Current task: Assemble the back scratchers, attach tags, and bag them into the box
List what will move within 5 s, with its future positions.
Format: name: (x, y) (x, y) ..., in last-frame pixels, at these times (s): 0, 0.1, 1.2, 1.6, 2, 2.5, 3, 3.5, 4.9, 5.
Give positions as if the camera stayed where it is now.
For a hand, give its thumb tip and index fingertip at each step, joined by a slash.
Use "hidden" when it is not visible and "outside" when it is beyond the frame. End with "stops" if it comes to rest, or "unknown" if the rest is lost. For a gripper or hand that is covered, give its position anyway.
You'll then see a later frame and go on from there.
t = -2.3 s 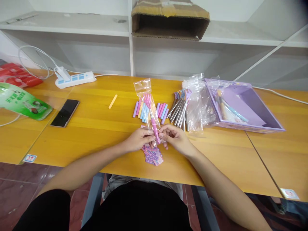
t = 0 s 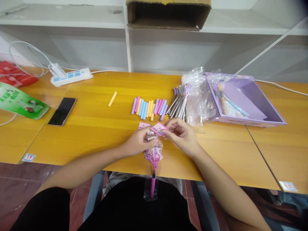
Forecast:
pink back scratcher in clear bag: (154, 169) (154, 169) (154, 167) (156, 167) (158, 168) (158, 170) (158, 172) (158, 172) (225, 95) (225, 94)
pink paper tag: (158, 129) (159, 130) (157, 134) (158, 137) (158, 142) (157, 139) (158, 140) (158, 141) hidden hidden
left hand: (159, 140)/(159, 136) (160, 143)/(159, 136) (158, 141)/(158, 130) (159, 143)/(160, 132) (161, 149)/(160, 139) (160, 146)/(155, 143) (160, 145)/(155, 144) (159, 144)/(156, 139) (146, 119)/(146, 118) (146, 119)/(146, 118)
right hand: (163, 132)/(166, 130) (162, 133)/(165, 130) (163, 131)/(159, 131) (163, 130)/(161, 127) (162, 128)/(162, 128) (158, 139)/(155, 132) (158, 144)/(154, 136) (160, 147)/(157, 140) (225, 88)/(226, 97) (223, 92)/(224, 100)

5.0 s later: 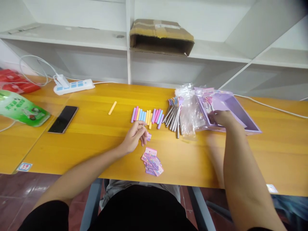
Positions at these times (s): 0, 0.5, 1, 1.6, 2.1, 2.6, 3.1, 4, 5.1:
purple handle grip: (133, 115) (133, 115) (132, 114) (125, 113) (143, 122) (146, 124) (145, 124) (148, 126) (150, 129)
telescopic back scratcher with purple claw: hidden hidden (179, 113) (181, 114) (177, 116) (176, 120) (177, 120) (178, 120) (180, 121)
left hand: (147, 128)/(146, 126) (146, 135)/(146, 138) (130, 120)/(130, 115) (123, 117)/(124, 118) (140, 125)/(139, 125) (141, 127)/(141, 124) (141, 127)/(141, 124) (143, 129)/(146, 126) (147, 131)/(149, 131)
right hand: (211, 105)/(213, 112) (197, 108)/(194, 109) (175, 115)/(178, 121) (178, 115)/(180, 120) (183, 113)/(177, 115) (179, 116)/(174, 120) (179, 118)/(174, 119) (178, 117)/(170, 120) (177, 120)/(170, 124)

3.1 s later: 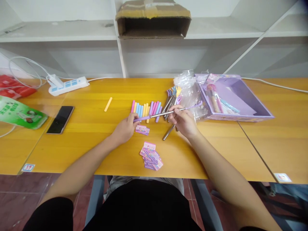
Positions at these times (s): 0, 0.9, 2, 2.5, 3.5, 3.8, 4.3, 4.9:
purple handle grip: (141, 119) (145, 121) (146, 124) (146, 125) (150, 129) (150, 129) (150, 128) (147, 130)
telescopic back scratcher with purple claw: (173, 112) (175, 112) (177, 113) (175, 115) (170, 120) (171, 121) (171, 120) (169, 123)
left hand: (137, 122)/(137, 119) (140, 124)/(142, 121) (143, 126)/(146, 126) (144, 126)/(147, 128) (148, 131)/(150, 133) stops
right hand: (174, 109)/(170, 111) (174, 109)/(167, 113) (173, 112)/(167, 117) (170, 115)/(163, 121) (159, 124)/(146, 123) (157, 125)/(145, 126) (174, 116)/(159, 114) (175, 115)/(162, 124)

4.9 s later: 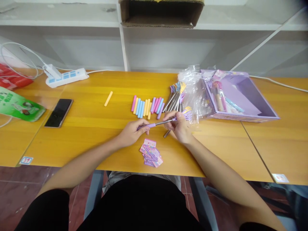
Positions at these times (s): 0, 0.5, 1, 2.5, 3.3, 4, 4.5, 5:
purple handle grip: (149, 126) (149, 127) (149, 124) (108, 127) (96, 138) (94, 139) (128, 144) (139, 144)
telescopic back scratcher with purple claw: (171, 120) (169, 121) (168, 119) (167, 127) (164, 139) (164, 143) (158, 142) (159, 143)
left hand: (149, 128)/(150, 129) (149, 128)/(150, 130) (149, 125)/(150, 127) (104, 130)/(118, 126) (101, 140)/(101, 137) (99, 139)/(100, 138) (128, 147)/(129, 144) (139, 147)/(138, 144)
right hand: (178, 112)/(164, 121) (176, 115)/(161, 125) (177, 112)/(159, 120) (219, 127)/(212, 126) (223, 139)/(221, 133) (226, 147)/(226, 147) (188, 141)/(186, 141) (181, 141)/(177, 143)

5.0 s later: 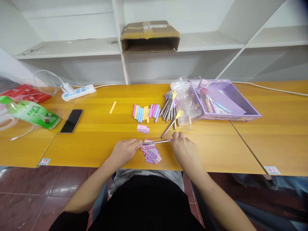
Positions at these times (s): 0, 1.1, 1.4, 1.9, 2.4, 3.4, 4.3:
purple handle grip: (141, 144) hidden hidden (114, 143) (108, 141) hidden hidden
telescopic back scratcher with purple claw: (158, 142) (153, 149) (153, 149) (161, 141) (163, 141) (161, 145) (152, 148)
left hand: (141, 146)/(140, 145) (140, 152)/(146, 147) (137, 151)/(144, 147) (107, 144)/(115, 141) (110, 142)/(112, 140) (125, 148)/(129, 145) (139, 148)/(143, 145)
right hand: (177, 140)/(174, 142) (161, 150)/(157, 148) (165, 148)/(159, 146) (211, 140)/(209, 138) (215, 140)/(213, 138) (194, 142)/(194, 142) (164, 148)/(160, 149)

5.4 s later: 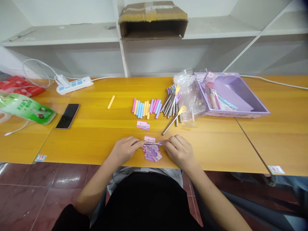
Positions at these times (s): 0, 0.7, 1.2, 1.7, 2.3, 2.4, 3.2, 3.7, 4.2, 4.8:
purple handle grip: hidden (101, 137) (106, 137) hidden hidden hidden (135, 116) (136, 120) (140, 127) (158, 115)
telescopic back scratcher with purple claw: (154, 143) (163, 139) (163, 139) (158, 143) (150, 145) (151, 140) (143, 106) (144, 108) (150, 113) (177, 101)
clear plastic bag: hidden hidden hidden hidden hidden hidden (190, 97) (205, 87) (148, 109) (127, 103)
left hand: (137, 145)/(145, 141) (100, 137)/(105, 137) (105, 138)/(108, 137) (121, 144)/(128, 142) (141, 148)/(144, 144) (141, 144)/(144, 140) (137, 116)/(135, 115) (139, 119)/(137, 117) (153, 132)/(151, 130) (146, 124)/(146, 125)
right hand: (164, 142)/(164, 147) (221, 138)/(222, 139) (217, 140)/(218, 143) (190, 144)/(189, 146) (160, 142)/(160, 147) (161, 137)/(161, 142) (186, 105)/(194, 108) (203, 92)/(203, 94) (153, 118)/(153, 117) (168, 107)/(164, 110)

